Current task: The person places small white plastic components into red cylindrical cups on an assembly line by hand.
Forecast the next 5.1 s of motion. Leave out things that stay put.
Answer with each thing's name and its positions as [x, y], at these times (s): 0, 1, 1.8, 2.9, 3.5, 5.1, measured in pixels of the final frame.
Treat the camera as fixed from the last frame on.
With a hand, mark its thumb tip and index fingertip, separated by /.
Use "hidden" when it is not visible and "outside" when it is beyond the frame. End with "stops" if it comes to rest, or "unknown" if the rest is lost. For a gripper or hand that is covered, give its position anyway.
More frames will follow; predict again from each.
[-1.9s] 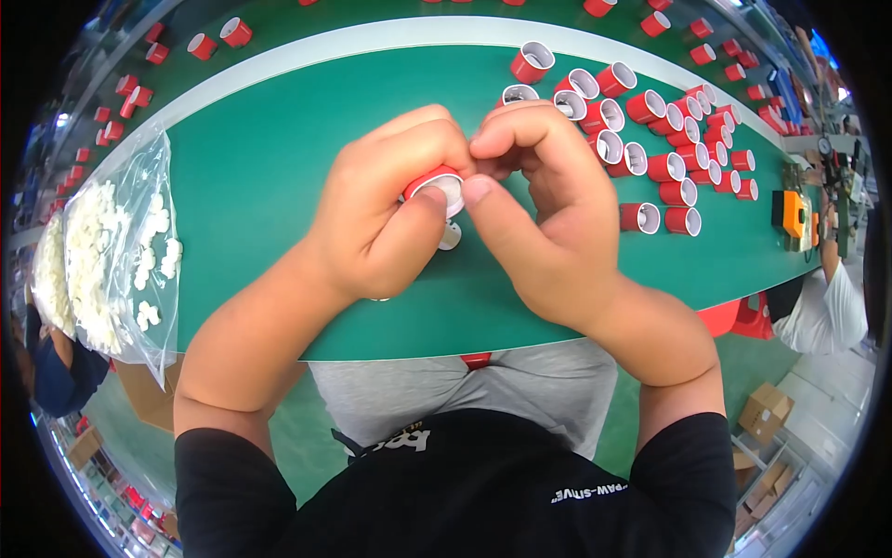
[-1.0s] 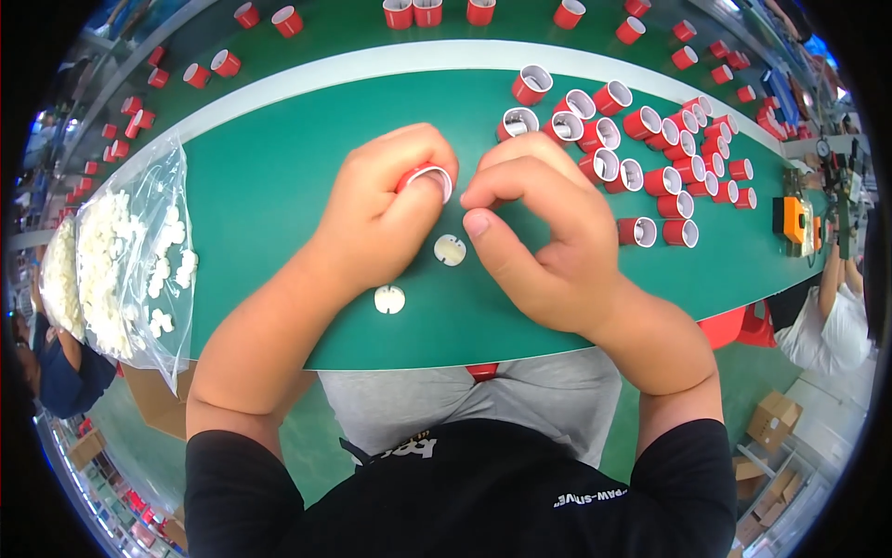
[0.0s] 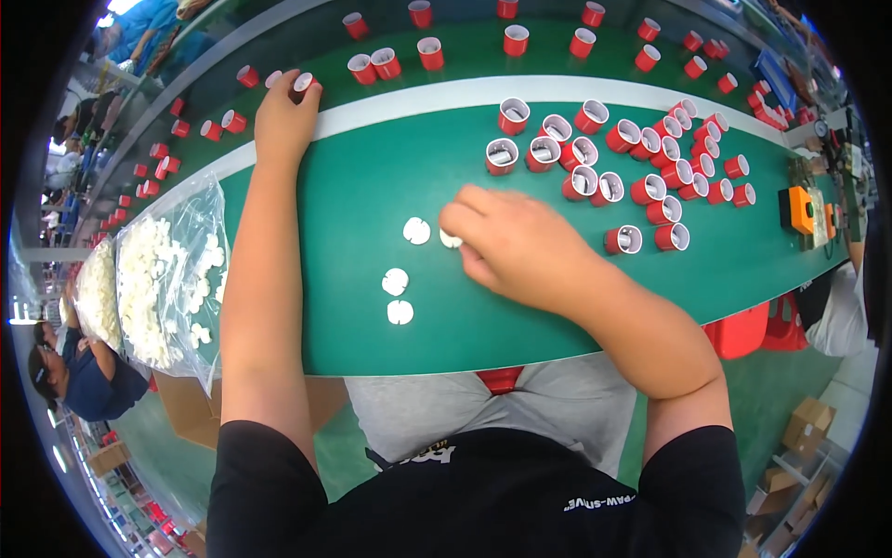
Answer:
red cylindrical cup: [301, 86] [182, 165] stops
red cylindrical cup: [362, 68] [445, 180] [452, 203] [351, 88] [355, 71] [241, 128]
red cylindrical cup: [431, 53] [431, 53] [431, 53] [431, 53] hidden [434, 180]
white plastic disc insert: [450, 236] [459, 191] [441, 197] [348, 80] [351, 66] [300, 95]
white plastic disc insert: [417, 230] hidden hidden [432, 230] [434, 231] [475, 194]
left hand: [318, 85]/[296, 72] [463, 191]/[452, 149] [455, 225]/[478, 193] [379, 96]/[366, 76] [353, 80]/[327, 62] [464, 210]/[434, 157]
right hand: [467, 250]/[456, 233] [495, 209]/[485, 184] [494, 224]/[470, 201] [450, 246]/[435, 225] [452, 248]/[435, 225] [475, 229]/[482, 194]

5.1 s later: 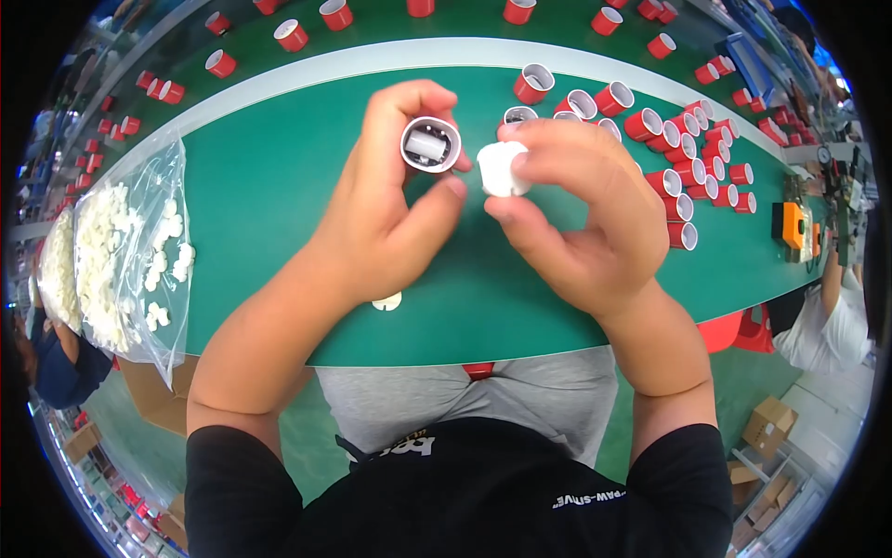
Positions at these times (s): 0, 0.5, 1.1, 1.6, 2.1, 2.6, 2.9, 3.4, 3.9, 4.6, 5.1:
red cylindrical cup: [431, 145] [464, 192] [466, 205] [472, 206] [460, 202] [469, 209] [470, 191] [314, 33] [302, 33] [282, 34] [282, 34]
red cylindrical cup: hidden hidden hidden hidden hidden [402, 2] [402, 2] [402, 2] [402, 2] [396, 97] [446, 160]
white plastic disc insert: [502, 169] [462, 191] [461, 204] [473, 201] [454, 209] [464, 217] [471, 187] [314, 29] [301, 28] [278, 28] [278, 28]
white plastic disc insert: [380, 257] [380, 257] [380, 257] [380, 257] [380, 257] [380, 257] [380, 257] [380, 257] [382, 258] [443, 226] [493, 156]
left hand: [474, 185]/[444, 119] [498, 225]/[488, 152] [480, 237]/[490, 173] [475, 231]/[487, 173] [459, 222]/[473, 173] [465, 219]/[473, 179] [471, 215]/[474, 171] [344, 47]/[317, 23] [358, 27]/outside [414, 113]/[390, 73] [458, 191]/[468, 132]
right hand: [492, 210]/[514, 171] [478, 218]/[484, 180] [481, 245]/[485, 203] [470, 252]/[469, 202] [473, 260]/[464, 197] [469, 265]/[470, 204] [471, 254]/[469, 204] [438, 256]/[423, 219] [418, 278]/[391, 255] [465, 240]/[458, 221] [487, 188]/[512, 147]

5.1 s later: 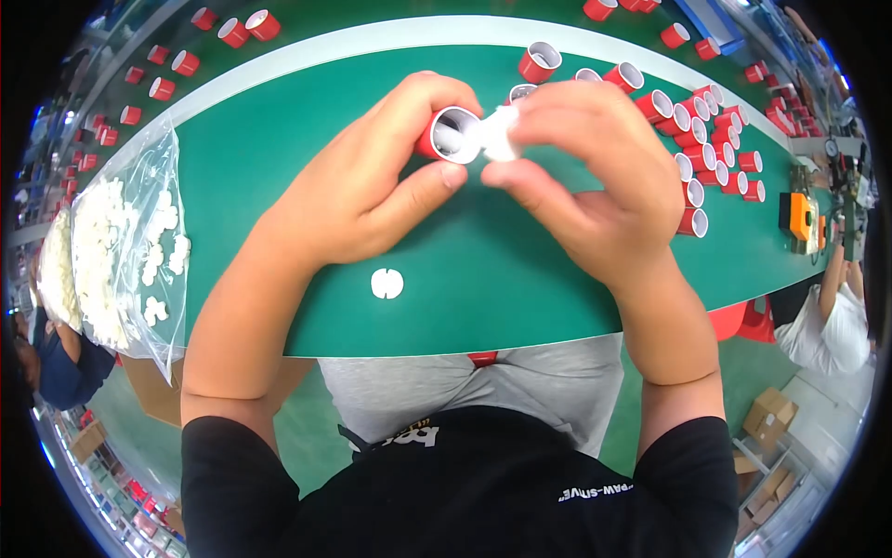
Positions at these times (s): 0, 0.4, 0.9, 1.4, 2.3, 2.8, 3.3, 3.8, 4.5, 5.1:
red cylindrical cup: [449, 135] [464, 174] [454, 192] [454, 214] [439, 252] [437, 264] [438, 269] [448, 258] [451, 262] [454, 234]
white plastic disc insert: [499, 134] [472, 173] [460, 192] [462, 214] [449, 258] [443, 275] [438, 282] [448, 275] [460, 266] [455, 238]
left hand: [462, 171]/[472, 110] [462, 211]/[492, 150] [449, 225]/[496, 175] [440, 245]/[490, 203] [408, 292]/[486, 280] [409, 305]/[498, 291] [415, 309]/[486, 295] [429, 306]/[482, 281] [431, 308]/[479, 284] [435, 281]/[496, 258]
right hand: [493, 168]/[520, 124] [471, 222]/[487, 165] [461, 268]/[476, 192] [460, 254]/[472, 209] [463, 285]/[447, 249] [466, 290]/[470, 261] [471, 350]/[465, 276] [467, 336]/[465, 263] [483, 347]/[471, 278] [462, 297]/[475, 222]

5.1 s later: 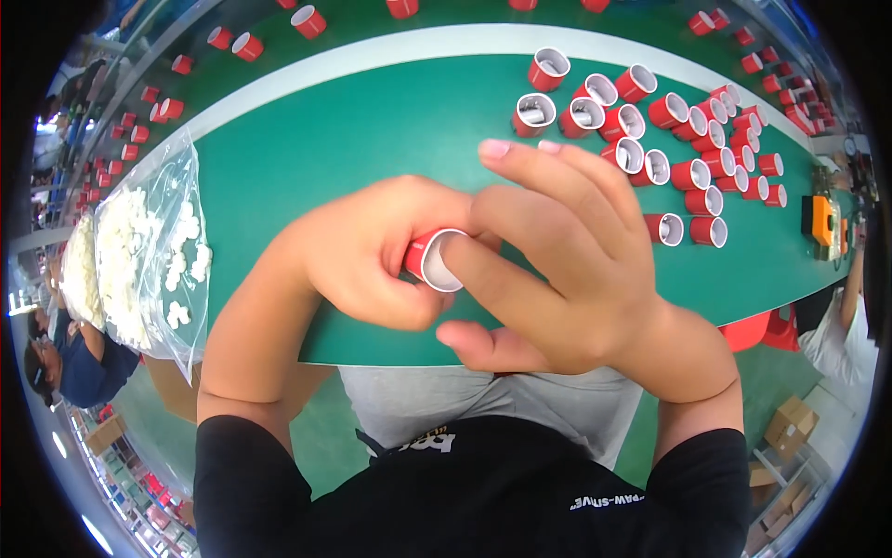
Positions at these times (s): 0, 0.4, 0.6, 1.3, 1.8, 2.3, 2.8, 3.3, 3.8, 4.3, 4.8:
red cylindrical cup: [439, 259] [434, 240] [423, 181] [311, 14] [281, 27] [220, 61] stops
red cylindrical cup: [403, 6] [403, 6] [403, 6] [403, 6] [266, 12] [259, 103] [436, 174] [458, 197] [452, 206] [458, 218] [448, 188]
white plastic disc insert: [442, 262] [437, 204] [435, 173] [306, 8] [279, 19] [244, 36] [244, 36] hidden hidden hidden hidden
white plastic disc insert: [401, 298] [401, 298] [401, 298] [394, 304] [428, 218] [426, 191] [480, 179] [452, 205] [443, 211] [448, 221] [445, 196]
left hand: [431, 298]/[493, 276] [445, 273]/[508, 201] [448, 212]/[467, 144] [322, 25]/[305, 6] [342, 20]/outside [369, 97]/[348, 48] [440, 211]/[467, 146] [472, 244]/[487, 170] [455, 244]/[483, 181] [449, 253]/[485, 189] [440, 213]/[464, 167]
right hand: [452, 318]/[464, 244] [463, 288]/[459, 244] [469, 261]/[458, 210] [427, 315]/[389, 285] [448, 231]/[436, 212] [468, 206]/[461, 187] [484, 208]/[512, 160] [457, 258]/[473, 194] [464, 269]/[467, 223] [447, 280]/[452, 220] [455, 252]/[455, 178]

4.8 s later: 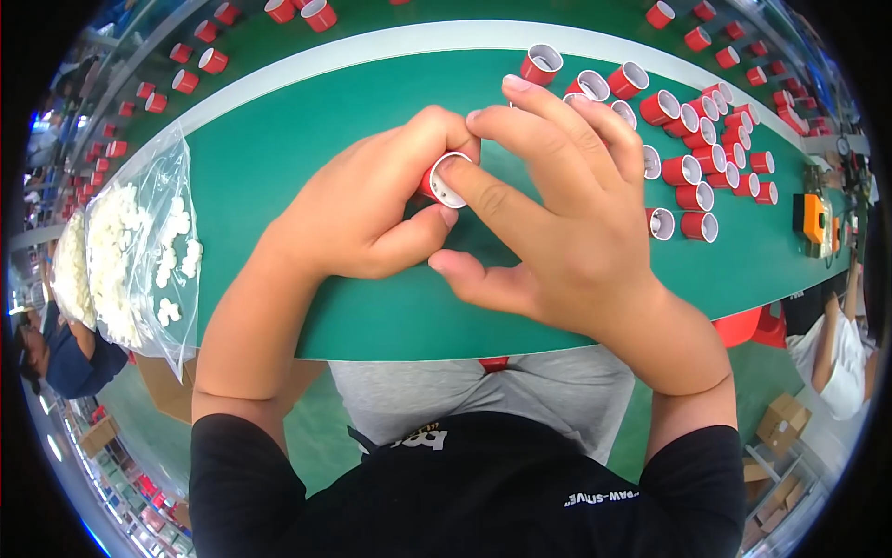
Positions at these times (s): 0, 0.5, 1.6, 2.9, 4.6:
red cylindrical cup: [449, 180] [454, 150] [469, 135] hidden [304, 14]
white plastic disc insert: [447, 186] [458, 153] hidden hidden hidden
left hand: [438, 208]/[462, 162] [453, 175]/[459, 123] [474, 159]/[474, 109] [324, 47]/[305, 47] [382, 20]/[376, 26]
right hand: [453, 245]/[456, 170] [467, 226]/[458, 148] [476, 167]/[486, 130] [186, 305]/[150, 268] [256, 143]/[249, 113]

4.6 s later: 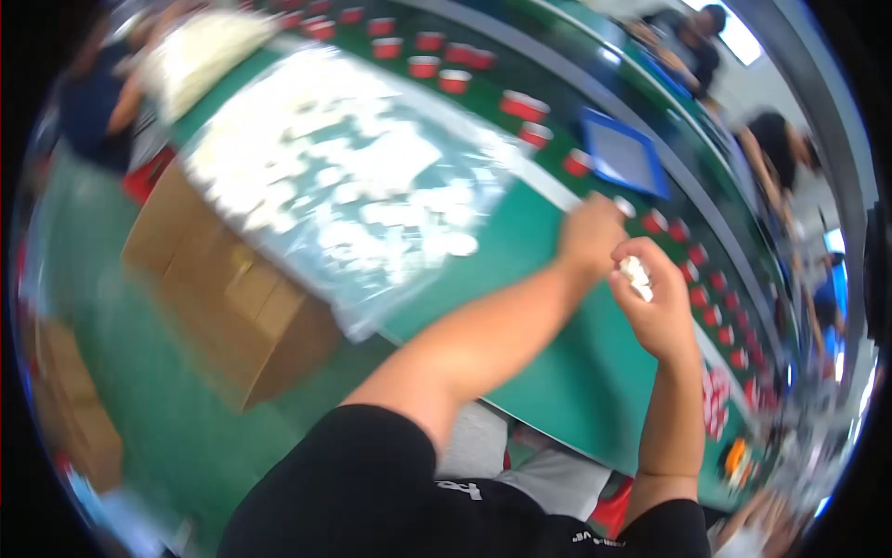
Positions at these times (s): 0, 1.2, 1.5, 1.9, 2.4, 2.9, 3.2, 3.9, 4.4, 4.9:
red cylindrical cup: [623, 209] [646, 226] [654, 232] stops
red cylindrical cup: [655, 222] [576, 163] [586, 186] [565, 309] [574, 333] [578, 334] [568, 333] [556, 320] [550, 327] [549, 326]
handful of white plastic inserts: [637, 278] [607, 342] stops
white plastic disc insert: hidden hidden [670, 334] [687, 349] [660, 350] [660, 352] [651, 353] [641, 342] stops
left hand: [616, 227]/[609, 226] [611, 194]/[605, 160] [652, 244]/[654, 220] [645, 348]/[666, 324] [644, 364]/[668, 339] [645, 368]/[669, 333] [648, 363]/[662, 330] [641, 339]/[657, 329] [640, 340]/[645, 340] [642, 351]/[658, 331]
right hand: [611, 282]/[615, 262] [619, 342]/[628, 319] [655, 343]/[672, 331] [680, 355]/[692, 337] [660, 358]/[673, 343] [667, 353]/[666, 344] [659, 353]/[662, 349] [663, 350]/[663, 344] [657, 355]/[658, 350] [657, 359]/[669, 351]

